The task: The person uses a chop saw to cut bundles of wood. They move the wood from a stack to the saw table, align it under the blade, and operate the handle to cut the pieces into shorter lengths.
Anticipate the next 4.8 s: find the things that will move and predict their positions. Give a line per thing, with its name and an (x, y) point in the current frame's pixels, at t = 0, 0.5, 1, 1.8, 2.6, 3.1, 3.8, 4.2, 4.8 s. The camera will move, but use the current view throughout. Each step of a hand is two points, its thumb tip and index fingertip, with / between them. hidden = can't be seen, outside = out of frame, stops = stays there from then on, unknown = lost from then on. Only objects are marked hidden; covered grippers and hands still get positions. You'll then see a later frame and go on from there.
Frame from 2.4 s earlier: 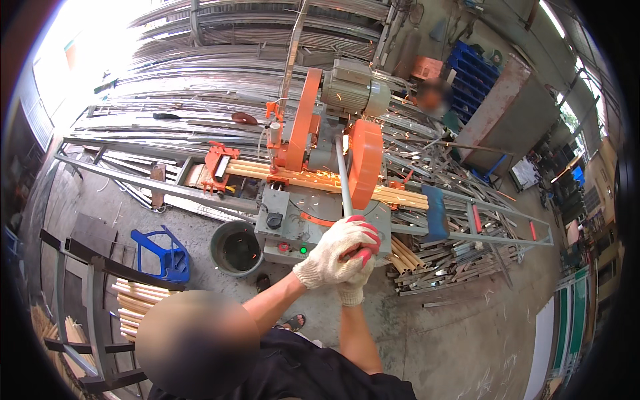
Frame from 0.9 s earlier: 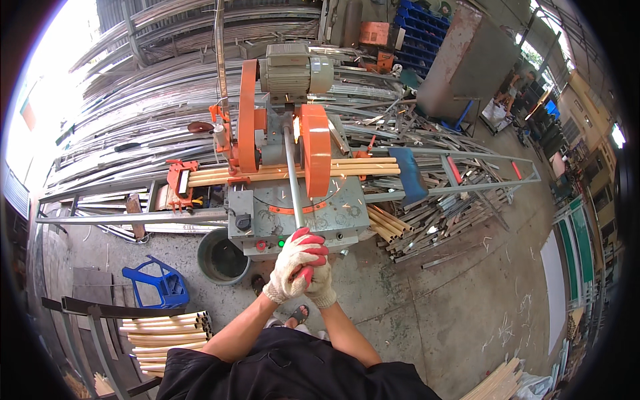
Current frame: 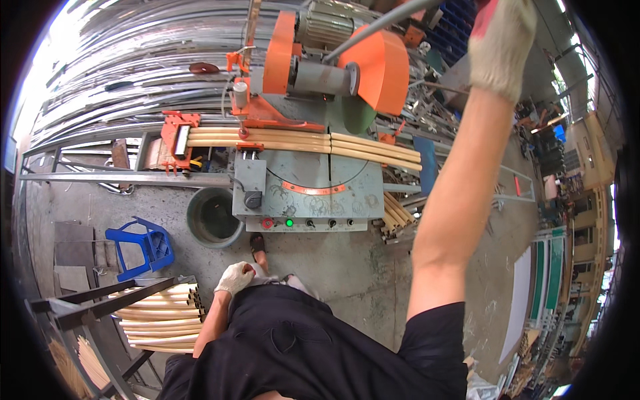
bundle of long wood-colored tubes: (260, 139) (260, 139) (260, 139) (260, 139) (262, 147) (262, 148) (179, 254) (197, 260) (221, 280)
left hand: (254, 269)/(252, 268) (263, 245)/(262, 248) (212, 280)/(215, 284) (236, 276)/(238, 279) (217, 155)/(225, 130) (219, 150)/(223, 137) (176, 324)/(161, 316) (207, 282)/(201, 281) (244, 312)/(241, 315)

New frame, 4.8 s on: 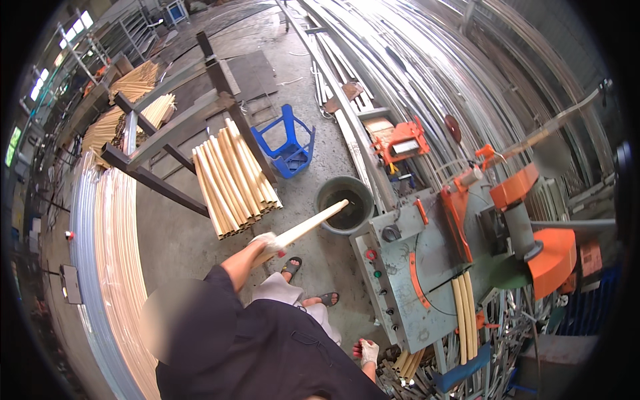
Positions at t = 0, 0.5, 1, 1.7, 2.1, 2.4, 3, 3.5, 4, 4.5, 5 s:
bundle of long wood-colored tubes: (303, 228) (208, 226) (213, 185) hidden hidden hidden hidden hidden hidden hidden hidden
bundle of short wood-colored tubes: (465, 316) (465, 316) (465, 316) (465, 316) (463, 318) (452, 336) (410, 375) (416, 361) stops
left hand: (282, 258)/(276, 256) (212, 257)/(208, 256) (223, 220)/(221, 218) (270, 264)/(273, 260) (282, 292)/(283, 289) (290, 293)/(289, 292) (335, 287)/(335, 285) (380, 309)/(376, 311) (462, 259)/(445, 263) (409, 243)/(395, 247) (403, 315)/(406, 320)
right hand: (361, 340)/(360, 340) (343, 324)/(344, 326) (343, 335)/(346, 338) (363, 378)/(363, 377) (465, 341)/(479, 333) (451, 355)/(458, 352) (386, 393)/(388, 397) (404, 362)/(398, 363) (445, 305)/(447, 285) (378, 310)/(388, 295) (410, 329)/(395, 328)

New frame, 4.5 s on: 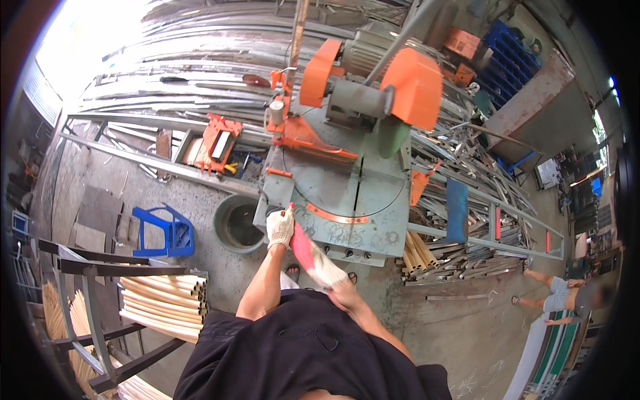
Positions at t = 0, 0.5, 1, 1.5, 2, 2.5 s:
left hand: (292, 207)/(288, 220) (351, 254)/(359, 252) (352, 275)/(361, 276) (364, 259)/(364, 263) (343, 271)/(343, 269) (332, 236)/(337, 243)
right hand: (323, 277)/(318, 260) (373, 251)/(366, 261) (399, 257)/(392, 268) (412, 258)/(401, 271) (411, 264)/(394, 271) (329, 248)/(333, 245)

